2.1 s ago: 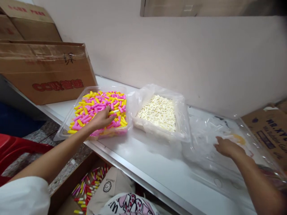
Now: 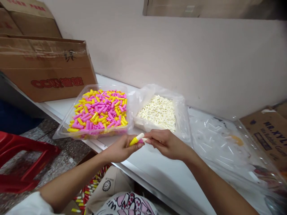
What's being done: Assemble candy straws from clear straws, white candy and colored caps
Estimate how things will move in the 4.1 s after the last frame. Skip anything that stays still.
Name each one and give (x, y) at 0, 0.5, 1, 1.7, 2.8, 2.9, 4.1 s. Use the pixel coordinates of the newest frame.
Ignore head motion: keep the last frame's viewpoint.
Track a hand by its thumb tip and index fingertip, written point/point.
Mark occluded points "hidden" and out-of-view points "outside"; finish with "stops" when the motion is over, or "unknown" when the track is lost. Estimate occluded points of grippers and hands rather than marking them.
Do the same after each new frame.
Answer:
yellow cap with white candy: (136, 140) (133, 142) (121, 119) (126, 129) (126, 135) (125, 136) (96, 105)
pink cap with white candy: (141, 142) hidden hidden (129, 128) (129, 132) (129, 134) (101, 105)
pink cap with white candy: hidden hidden hidden (139, 134) (142, 135) (142, 137) (104, 104)
left hand: (145, 147)/(141, 151) (143, 154)/(139, 153) (121, 123)/(117, 121) (138, 129)/(139, 135) (141, 132)/(137, 140) (141, 133)/(137, 140) (113, 111)/(110, 113)
right hand: (147, 142)/(142, 143) (139, 144)/(135, 145) (162, 119)/(162, 121) (156, 126)/(155, 125) (148, 134)/(146, 136) (148, 135)/(146, 137) (172, 132)/(168, 130)

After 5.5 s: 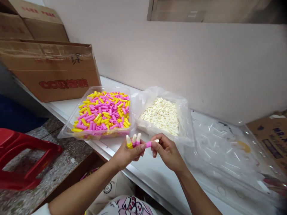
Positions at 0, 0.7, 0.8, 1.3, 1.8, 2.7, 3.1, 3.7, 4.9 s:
yellow cap with white candy: (129, 143) (111, 122) (111, 121) (97, 111) (100, 113) (130, 138) (134, 140) (134, 137) (129, 134)
pink cap with white candy: (134, 141) hidden hidden hidden (105, 112) (135, 133) (136, 134) (138, 135) (136, 132)
pink cap with white candy: (138, 140) hidden hidden hidden (111, 112) (140, 130) (140, 131) (140, 136) (138, 131)
pink cap with white candy: (151, 143) hidden hidden hidden hidden hidden hidden (144, 135) (142, 129)
yellow cap with white candy: hidden hidden hidden hidden hidden (161, 146) (161, 145) (173, 144) (163, 146)
clear straw: hidden hidden hidden hidden hidden hidden hidden (211, 139) (166, 148)
left hand: (148, 145)/(146, 149) (110, 123)/(109, 121) (111, 124)/(109, 122) (103, 115)/(102, 115) (114, 119)/(112, 121) (148, 132)/(144, 138) (147, 134)/(143, 139) (153, 141)/(147, 141) (149, 133)/(147, 135)
right hand: (152, 142)/(151, 144) (167, 123)/(166, 126) (166, 124)/(165, 126) (155, 123)/(153, 123) (156, 117)/(155, 118) (154, 145)/(152, 146) (154, 144)/(152, 143) (205, 139)/(200, 132) (156, 151)/(156, 148)

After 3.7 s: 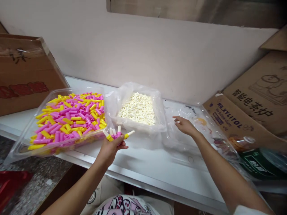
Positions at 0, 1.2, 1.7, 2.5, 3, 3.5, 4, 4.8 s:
yellow cap with white candy: (108, 136) (101, 135) (96, 132) (108, 136) (108, 144) (103, 143) (97, 147) (111, 145)
pink cap with white candy: (112, 134) (108, 131) (102, 126) (110, 131) (111, 142) (108, 141) (104, 145) (117, 142)
pink cap with white candy: (115, 134) (110, 129) (106, 125) (112, 137) (114, 142) (111, 141) (106, 143) (121, 141)
pink cap with white candy: (119, 132) (113, 127) (109, 122) (114, 128) (118, 140) (116, 141) (112, 142) (128, 139)
yellow cap with white candy: (129, 134) (119, 139) (113, 141) (123, 140) (118, 139) stops
clear straw: (176, 121) (128, 140) (122, 143) (127, 141) (122, 140) stops
left hand: (127, 135)/(123, 137) (121, 129)/(120, 132) (118, 124)/(114, 130) (120, 131)/(116, 132) (122, 142)/(119, 146) (119, 143)/(113, 146) (115, 144)/(110, 148) (128, 141)/(126, 145)
right hand: (175, 122)/(171, 118) (132, 144)/(132, 142) (126, 145)/(127, 146) (127, 144)/(129, 145) (135, 120)/(134, 119) (131, 125)/(130, 128) (174, 123)/(175, 120) (128, 151)/(129, 150)

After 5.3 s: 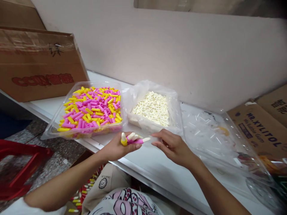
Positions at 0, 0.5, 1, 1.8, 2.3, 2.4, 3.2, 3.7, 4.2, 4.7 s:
yellow cap with white candy: (124, 140) (133, 177) (129, 147) (123, 139) (126, 139) (128, 139) (132, 143) (138, 166) (130, 142) (131, 143)
pink cap with white candy: hidden hidden (131, 141) (130, 138) (136, 141) (140, 140) (139, 141) (143, 160) (138, 139) (145, 137)
pink cap with white candy: (134, 139) (143, 160) (138, 150) (133, 139) (139, 140) (141, 139) (148, 146) (145, 153) hidden hidden
pink cap with white candy: (142, 141) (147, 152) (134, 139) (133, 135) (132, 130) stops
clear straw: (153, 138) (149, 152) (137, 140) hidden hidden hidden hidden (137, 138) hidden hidden
clear straw: hidden hidden hidden hidden hidden (196, 133) (153, 145) (148, 153) hidden hidden
left hand: (143, 144)/(133, 146) (138, 160)/(137, 160) (126, 146)/(132, 136) (136, 142)/(133, 147) (140, 143)/(138, 145) (141, 143)/(139, 146) (147, 149)/(145, 154) (133, 156)/(139, 154) (128, 142)/(130, 135) (141, 144)/(137, 147)
right hand: (155, 144)/(150, 137) (145, 145)/(150, 160) (190, 126)/(189, 123) (192, 145)/(191, 147) unknown

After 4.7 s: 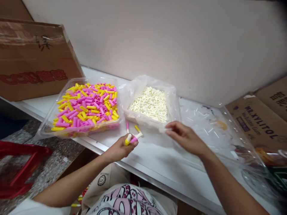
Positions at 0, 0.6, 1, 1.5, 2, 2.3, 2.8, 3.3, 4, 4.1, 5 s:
yellow cap with white candy: (128, 140) (126, 140) (132, 161) (130, 142) (129, 141) (129, 141) (142, 148) (137, 150) (129, 132) (128, 130) hidden
pink cap with white candy: (136, 139) (128, 143) (131, 153) (131, 136) (137, 145) (137, 145) (137, 145) (137, 145) (136, 135) (133, 135) hidden
clear straw: (163, 130) (148, 135) (141, 151) (135, 135) (139, 141) (139, 141) (139, 141) (139, 141) hidden hidden hidden
clear straw: hidden hidden hidden hidden hidden (188, 125) (147, 148) (141, 150) (132, 131) (130, 129) hidden
left hand: (138, 141)/(134, 144) (140, 140)/(141, 145) (141, 151)/(137, 154) (130, 138)/(131, 134) unknown
right hand: (170, 131)/(169, 128) (156, 140)/(151, 135) (145, 148)/(144, 150) (183, 124)/(183, 124) (193, 139)/(190, 135) (186, 128)/(184, 126) (148, 150)/(148, 149) (141, 141)/(140, 155) (138, 135)/(139, 133) (134, 136)/(135, 135) (123, 144)/(120, 143)

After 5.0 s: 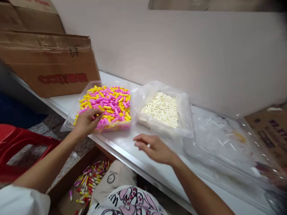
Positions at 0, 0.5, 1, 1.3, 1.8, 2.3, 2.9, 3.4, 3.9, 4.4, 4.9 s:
pink cap with white candy: hidden hidden (133, 120) (138, 123) (146, 129) (143, 128) (120, 105) (134, 128) (137, 136) (121, 109) (120, 113)
pink cap with white candy: hidden hidden hidden hidden hidden hidden hidden (143, 127) (140, 132) (131, 120) (122, 110)
left hand: (103, 116)/(103, 114) (119, 115)/(117, 115) (137, 116)/(134, 118) (138, 118)/(134, 121) (145, 125)/(143, 133) (143, 126)/(141, 127) (130, 106)/(127, 111) (147, 133)/(136, 136) (140, 136)/(137, 139) (119, 111)/(117, 109) (132, 114)/(126, 121)
right hand: (138, 143)/(134, 141) (168, 117)/(167, 119) (168, 119)/(167, 118) (159, 112)/(156, 113) (151, 127)/(151, 131) (151, 124)/(150, 123) (164, 121)/(163, 120) (150, 124)/(149, 127) (143, 130)/(142, 133) (173, 112)/(172, 114) (168, 123)/(166, 121)

